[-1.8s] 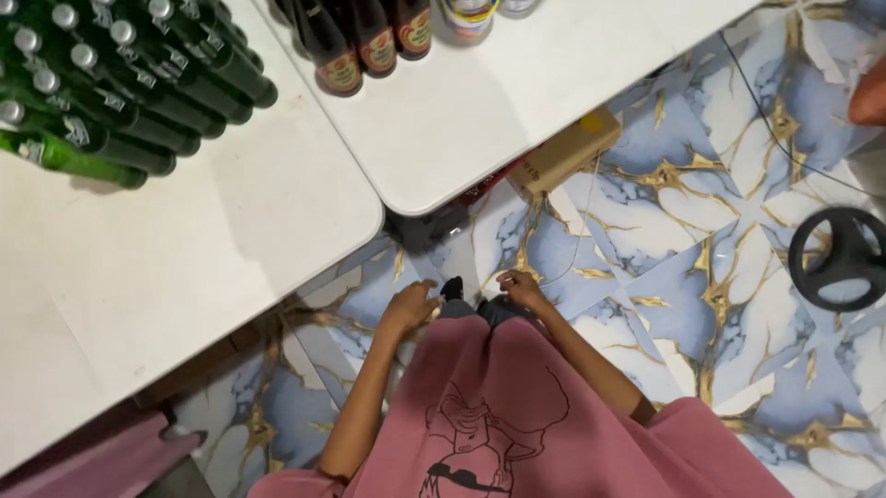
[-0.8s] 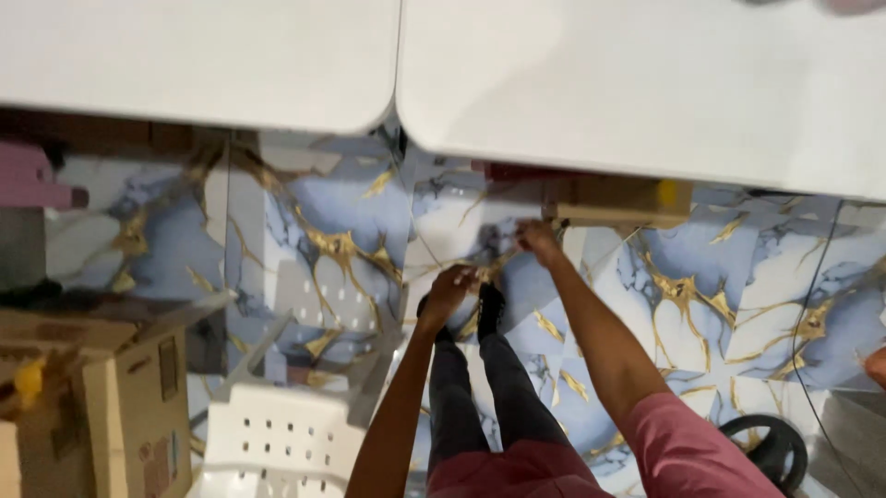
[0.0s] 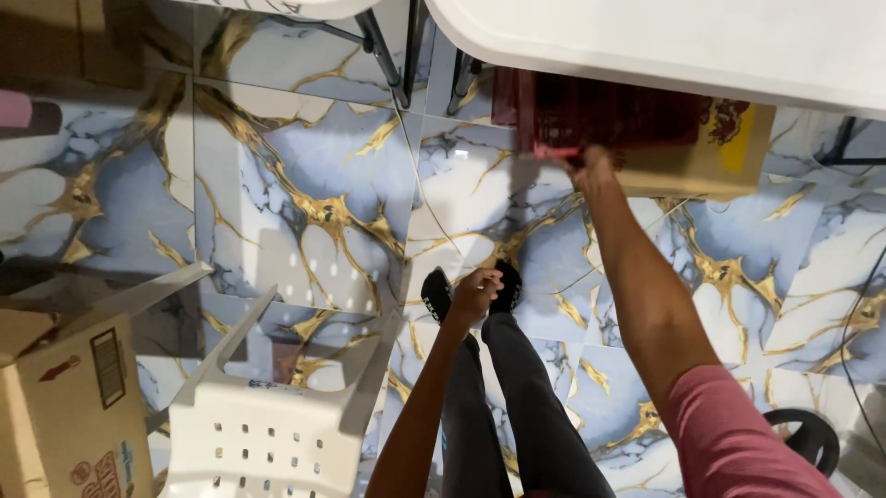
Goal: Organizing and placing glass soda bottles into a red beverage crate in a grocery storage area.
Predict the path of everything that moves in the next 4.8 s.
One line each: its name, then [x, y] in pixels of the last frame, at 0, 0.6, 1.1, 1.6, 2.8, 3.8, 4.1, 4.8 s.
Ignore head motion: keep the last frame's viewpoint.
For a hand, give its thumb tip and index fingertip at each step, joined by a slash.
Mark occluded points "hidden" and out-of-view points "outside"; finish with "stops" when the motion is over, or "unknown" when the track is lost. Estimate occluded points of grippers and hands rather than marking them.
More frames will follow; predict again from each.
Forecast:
red plastic beverage crate: [606, 113] [582, 212] [545, 354] [474, 318] [366, 308] outside outside [48, 12]
left hand: [493, 280]/[499, 274] [497, 270]/[500, 265] [458, 292]/[454, 278] [397, 271]/[384, 257] [270, 228]/[230, 189] outside [385, 21]/[393, 27] [411, 72]/[413, 52]
right hand: [584, 131]/[569, 128] [583, 287]/[576, 285] [630, 370]/[625, 373] [590, 307]/[587, 311] [566, 240]/[556, 223] [428, 73]/[426, 53] [410, 93]/[416, 62] [405, 126]/[410, 111]

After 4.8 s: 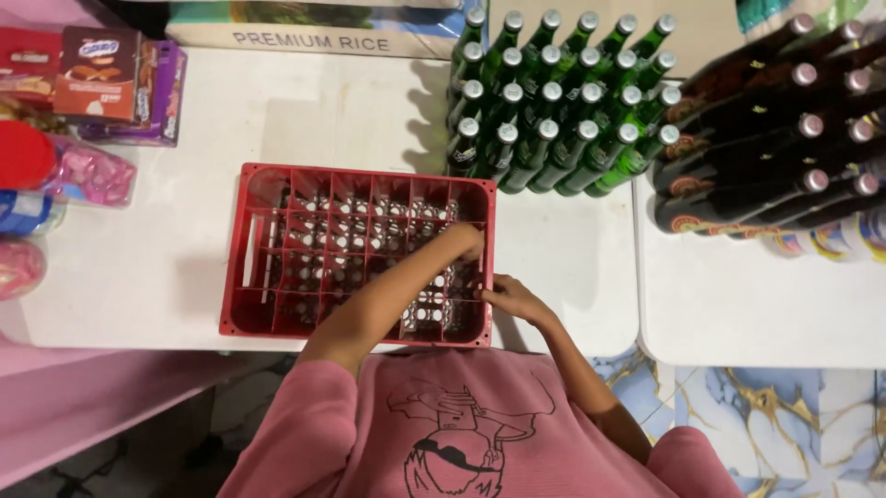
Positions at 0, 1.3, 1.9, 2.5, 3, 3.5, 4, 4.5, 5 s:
small teal bottle cap: hidden hidden hidden hidden [465, 268] [338, 354] [175, 364] [76, 314] [19, 317]
left hand: [472, 259]/[470, 246] [471, 259]/[473, 243] [472, 255]/[474, 240] [488, 249]/[497, 245] [470, 267]/[464, 258] [362, 342]/[348, 328] [220, 335]/[198, 333] [111, 301]/[94, 302] [99, 315]/[59, 311]
right hand: [481, 294]/[477, 283] [476, 297]/[475, 292] [479, 300]/[475, 292] [507, 281]/[510, 270] [474, 276]/[474, 258] [372, 337]/[362, 326] [315, 327]/[310, 313] [328, 299]/[332, 278] [320, 306]/[320, 288]

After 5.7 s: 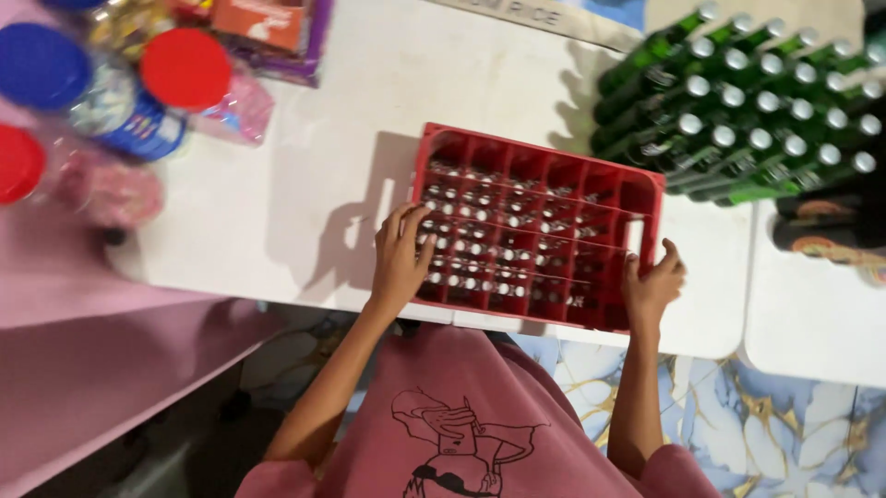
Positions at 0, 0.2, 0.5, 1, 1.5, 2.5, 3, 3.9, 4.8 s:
red plastic beverage crate: [533, 228] [534, 234] [529, 259] [574, 287] stops
green glass Sprite bottle: [645, 144] [645, 144] [645, 144] [645, 144] [631, 145] [604, 148] [640, 150] [562, 246] [480, 203]
green glass Sprite bottle: [676, 156] [676, 156] [676, 156] [676, 156] [670, 159] [667, 168] [793, 204] [712, 271] [618, 309]
left hand: [432, 237]/[425, 208] [479, 244]/[479, 218] [545, 236]/[549, 216] [618, 163]/[618, 136] [650, 145]/[636, 124] [606, 143]/[596, 126] [620, 116]/[618, 78] [503, 172]/[534, 168] [469, 157]/[468, 138]
right hand: [634, 257]/[666, 240] [627, 272]/[642, 256] [626, 292]/[641, 275] [681, 282]/[706, 267] [671, 148]/[708, 129] [666, 161]/[680, 148] [821, 200]/[832, 181] [801, 223]/[778, 196] [703, 277]/[687, 254]

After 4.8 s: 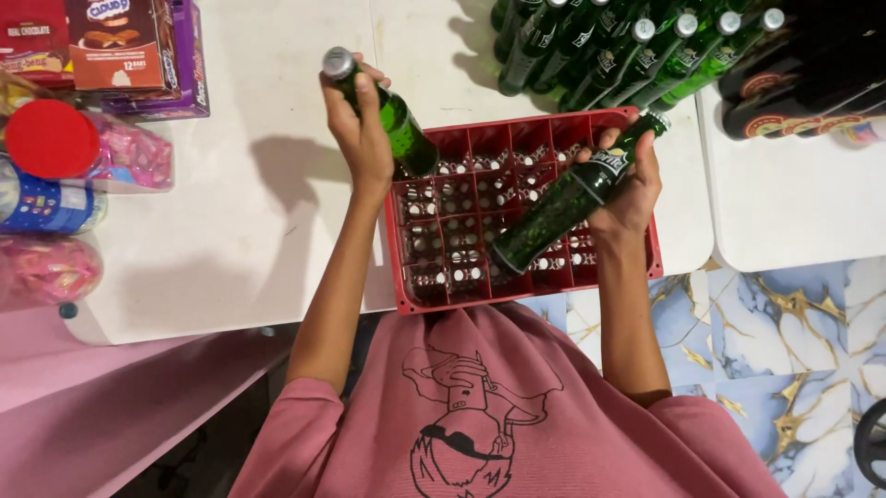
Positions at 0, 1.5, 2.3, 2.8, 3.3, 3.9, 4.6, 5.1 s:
green glass Sprite bottle: [388, 122] [427, 154] [449, 137] stops
green glass Sprite bottle: [574, 196] [467, 161] [440, 185] [441, 186] [463, 178] stops
green glass Sprite bottle: [644, 66] [644, 66] [644, 66] [644, 66] [644, 66] [644, 66] [659, 63] [678, 66]
left hand: [358, 75]/[358, 59] [421, 159]/[404, 132] [427, 207]/[431, 171] [433, 209]/[433, 169] [442, 165]/[451, 136] [637, 63]/[635, 32] [639, 67]/[620, 41] [638, 59]/[622, 31]
right hand: [655, 135]/[633, 117] [508, 103]/[505, 93] [443, 179]/[457, 160] [441, 183]/[456, 162] [536, 174]/[548, 142] [666, 62]/[712, 27] [655, 50]/[683, 31] [685, 61]/[697, 34]

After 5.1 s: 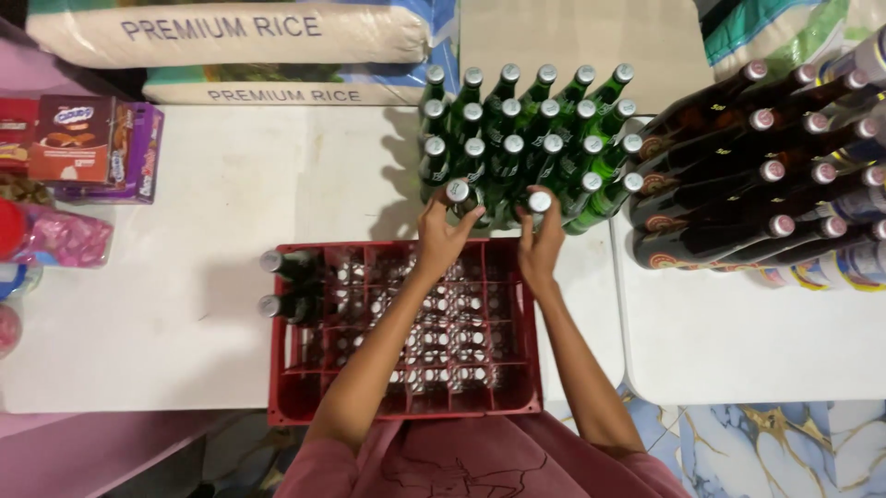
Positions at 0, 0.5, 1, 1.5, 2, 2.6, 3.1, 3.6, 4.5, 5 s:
green glass Sprite bottle: [467, 205] [386, 247] [271, 337] [234, 341] [251, 338] [295, 351] [294, 353] [282, 365] [293, 367] [293, 367]
green glass Sprite bottle: [533, 210] [578, 252] [490, 309] [454, 325] [435, 344] [405, 359] [366, 381] [240, 449] [270, 407] [286, 417]
left hand: [478, 207]/[462, 183] [358, 219]/[365, 178] [236, 311]/[259, 265] [208, 319]/[220, 278] [255, 322]/[252, 293] [322, 352]/[306, 317] [322, 350]/[307, 321] [320, 364]/[296, 333] [321, 401]/[296, 366] [253, 396]/[259, 369]
right hand: [529, 210]/[534, 190] [628, 241]/[648, 203] [559, 260]/[542, 223] [522, 278]/[505, 250] [502, 297]/[488, 273] [471, 309]/[460, 285] [430, 326]/[425, 302] [310, 416]/[322, 375] [309, 393]/[314, 368] [315, 412]/[320, 375]

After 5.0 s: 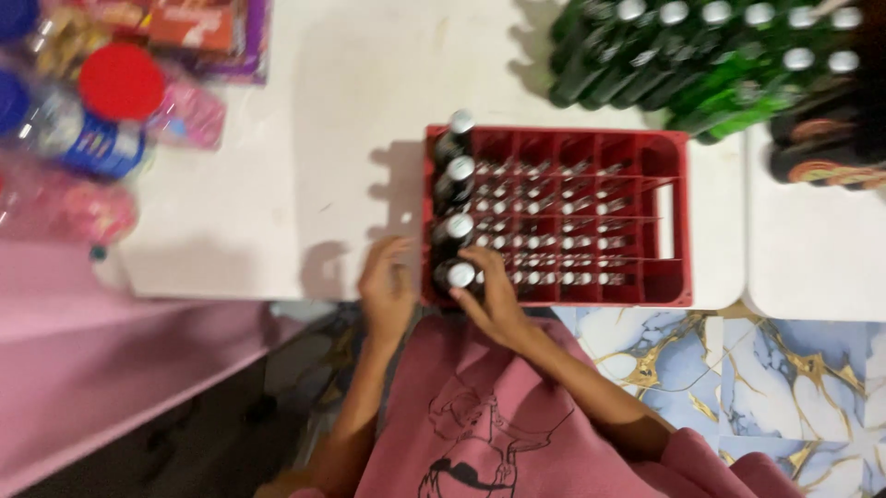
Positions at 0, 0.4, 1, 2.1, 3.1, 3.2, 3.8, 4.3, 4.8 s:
green glass Sprite bottle: [741, 97] [741, 97] [741, 97] [725, 105] [640, 152] [620, 162] [521, 195] [464, 203] [417, 226]
green glass Sprite bottle: [773, 102] [773, 102] [773, 102] [781, 137] [821, 186] [792, 195] [673, 206] [628, 178] [529, 132]
left hand: [398, 268]/[408, 240] [570, 237]/[588, 223] [729, 115]/[717, 82] [743, 96]/[735, 67] [617, 76]/[642, 52] [596, 89]/[618, 66] [484, 133]/[508, 106] [413, 153]/[438, 116] [346, 193]/[368, 145]
right hand: [455, 289]/[464, 252] [639, 228]/[657, 207] [766, 114]/[802, 96] [782, 127]/[797, 114] outside outside/[882, 129] [782, 145]/[740, 145] [737, 131]/[701, 127] [560, 97]/[551, 83]

